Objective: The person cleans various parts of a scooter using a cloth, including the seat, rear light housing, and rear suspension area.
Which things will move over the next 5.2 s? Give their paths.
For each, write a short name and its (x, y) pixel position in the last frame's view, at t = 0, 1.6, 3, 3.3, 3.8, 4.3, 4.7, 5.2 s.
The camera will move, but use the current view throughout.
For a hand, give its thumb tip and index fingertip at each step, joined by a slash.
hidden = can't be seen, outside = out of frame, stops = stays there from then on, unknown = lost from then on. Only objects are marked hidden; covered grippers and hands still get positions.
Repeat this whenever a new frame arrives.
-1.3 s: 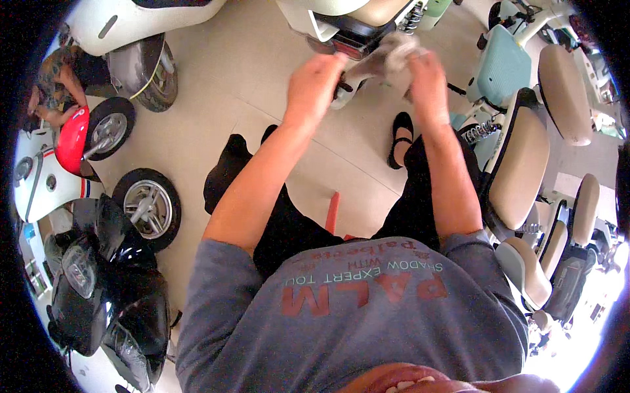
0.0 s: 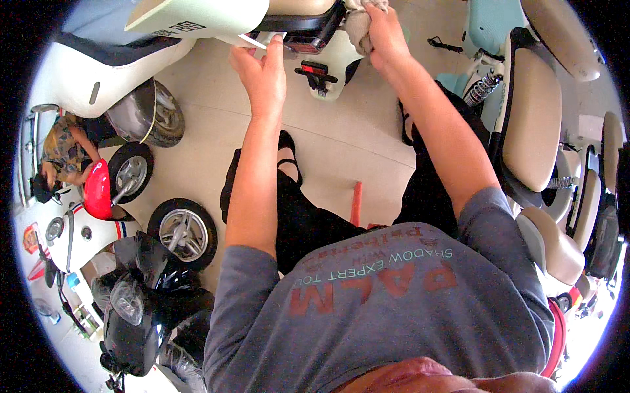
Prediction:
beige cleaning cloth: (362, 24) (326, 56) (344, 67) (352, 60) hidden hidden hidden (353, 44)
right hand: (365, 10)/(355, 15) (327, 63)/(330, 38) (312, 42)/(302, 29) (332, 32)/(330, 13) outside outside (328, 1)/outside (328, 61)/(323, 56)

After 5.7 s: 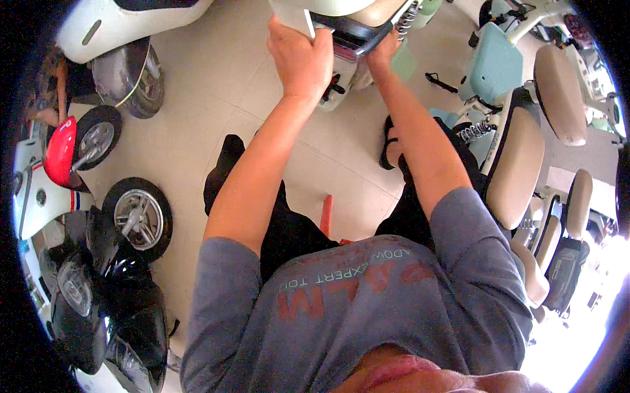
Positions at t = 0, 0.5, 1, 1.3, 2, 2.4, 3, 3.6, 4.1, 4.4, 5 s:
beige cleaning cloth: (362, 75) (365, 77) (364, 71) (410, 26) (415, 12) (406, 2) (382, 24) (384, 55) (375, 62) (375, 73) (347, 80)
right hand: (376, 31)/(378, 27) (370, 57)/(377, 50) (367, 75)/(369, 65) (418, 21)/(428, 15) (411, 9)/(419, 6) (411, 3)/outside (380, 38)/(381, 29) (390, 37)/(388, 35) (381, 45)/(382, 44) (395, 33)/(389, 35) (371, 55)/(361, 55)

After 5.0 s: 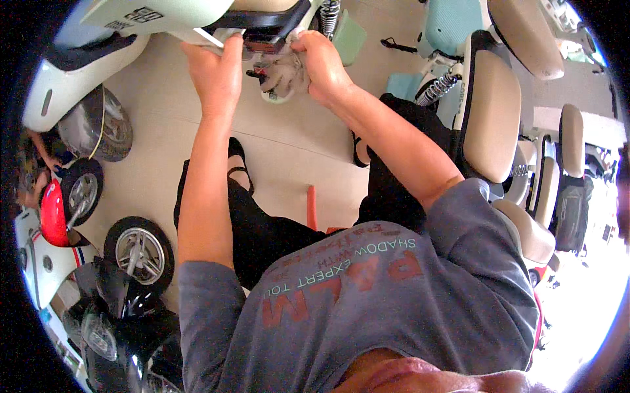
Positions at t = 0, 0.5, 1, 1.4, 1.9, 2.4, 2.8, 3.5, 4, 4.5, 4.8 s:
beige cleaning cloth: (283, 71) (264, 89) (271, 101) (258, 94) (251, 106) (263, 93) (221, 94) (235, 78) (233, 62) (265, 71) (286, 61)
left hand: (236, 32)/(206, 30) (234, 36)/(210, 31) (238, 61)/(261, 61) (231, 71)/(247, 70) (208, 72)/(230, 72) (219, 84)/(229, 69) (169, 80)/(180, 76) (147, 88)/(154, 82) (158, 79)/(163, 82) (205, 105)/(203, 114) (234, 115)/(230, 128)
right hand: (300, 38)/(292, 41) (287, 28)/(254, 55) (255, 56)/(247, 69) (253, 70)/(259, 68) (251, 75)/(238, 82) (257, 71)/(256, 81) (277, 108)/(281, 93) (306, 48)/(312, 51) (318, 6)/(313, 5) (337, 5)/(334, 3) outside

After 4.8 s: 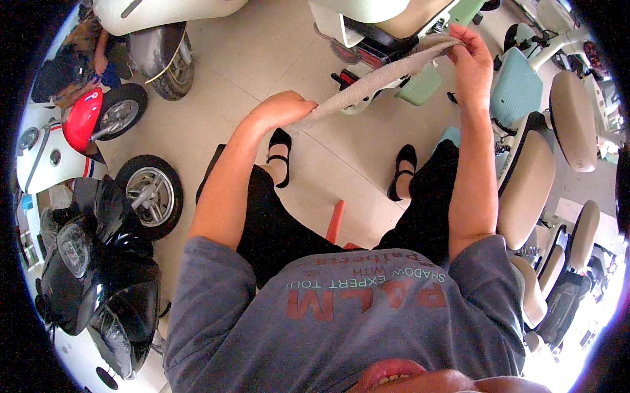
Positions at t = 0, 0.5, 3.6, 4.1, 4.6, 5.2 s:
beige cleaning cloth: (379, 81) (362, 67) (305, 101) (310, 101) (300, 87) (271, 123)
left hand: (312, 106)/(302, 116) (276, 62)/(278, 63) (298, 52)/(296, 57) (306, 57)/(304, 59) (272, 63)/(269, 57) (179, 89)/(185, 75)

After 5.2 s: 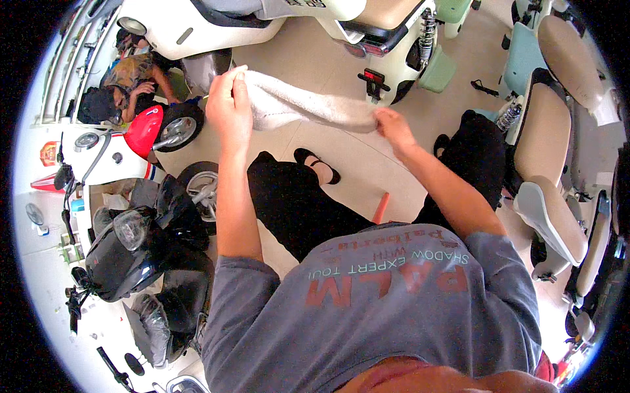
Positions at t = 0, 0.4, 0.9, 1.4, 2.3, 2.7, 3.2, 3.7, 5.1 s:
beige cleaning cloth: (307, 104) (344, 96) (362, 150) (361, 127) (353, 128) (351, 115) (351, 113) (349, 130) (344, 150)
left hand: (240, 75)/(243, 68) (251, 91)/(252, 87) (303, 127)/(312, 123) (278, 108)/(288, 105) (274, 120)/(275, 108) (267, 125)/(269, 116) (264, 130)/(264, 120) (273, 117)/(275, 113) (342, 141)/(345, 136)
right hand: (374, 113)/(373, 121) (432, 67)/(426, 71) (415, 131)/(405, 116) (440, 99)/(435, 83) (443, 104)/(436, 87) (439, 107)/(430, 91) (449, 108)/(440, 87) (422, 93)/(416, 104) unknown

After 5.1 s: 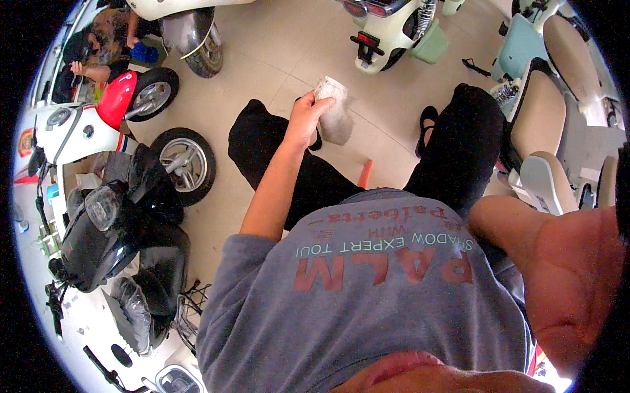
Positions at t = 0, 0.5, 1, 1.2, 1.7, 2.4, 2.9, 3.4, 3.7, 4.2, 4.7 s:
beige cleaning cloth: (334, 110) (334, 108) (323, 105) (304, 96) (303, 30) (299, 4) (298, 9) (319, 21) (329, 41) (338, 64) (389, 95)
red stool: (365, 174) (365, 174) (365, 174) (365, 174) (365, 173) (355, 144) (347, 123) (352, 118) (357, 115) (357, 115) hidden
left hand: (332, 100)/(335, 96) (332, 98)/(335, 95) (315, 90)/(318, 89) (298, 84)/(301, 82) (285, 11)/(288, 9) (293, 12)/(291, 15) (288, 4)/(292, 11) (304, 7)/(308, 7) (323, 35)/(312, 34) (350, 44)/(351, 46) (369, 92)/(381, 90)

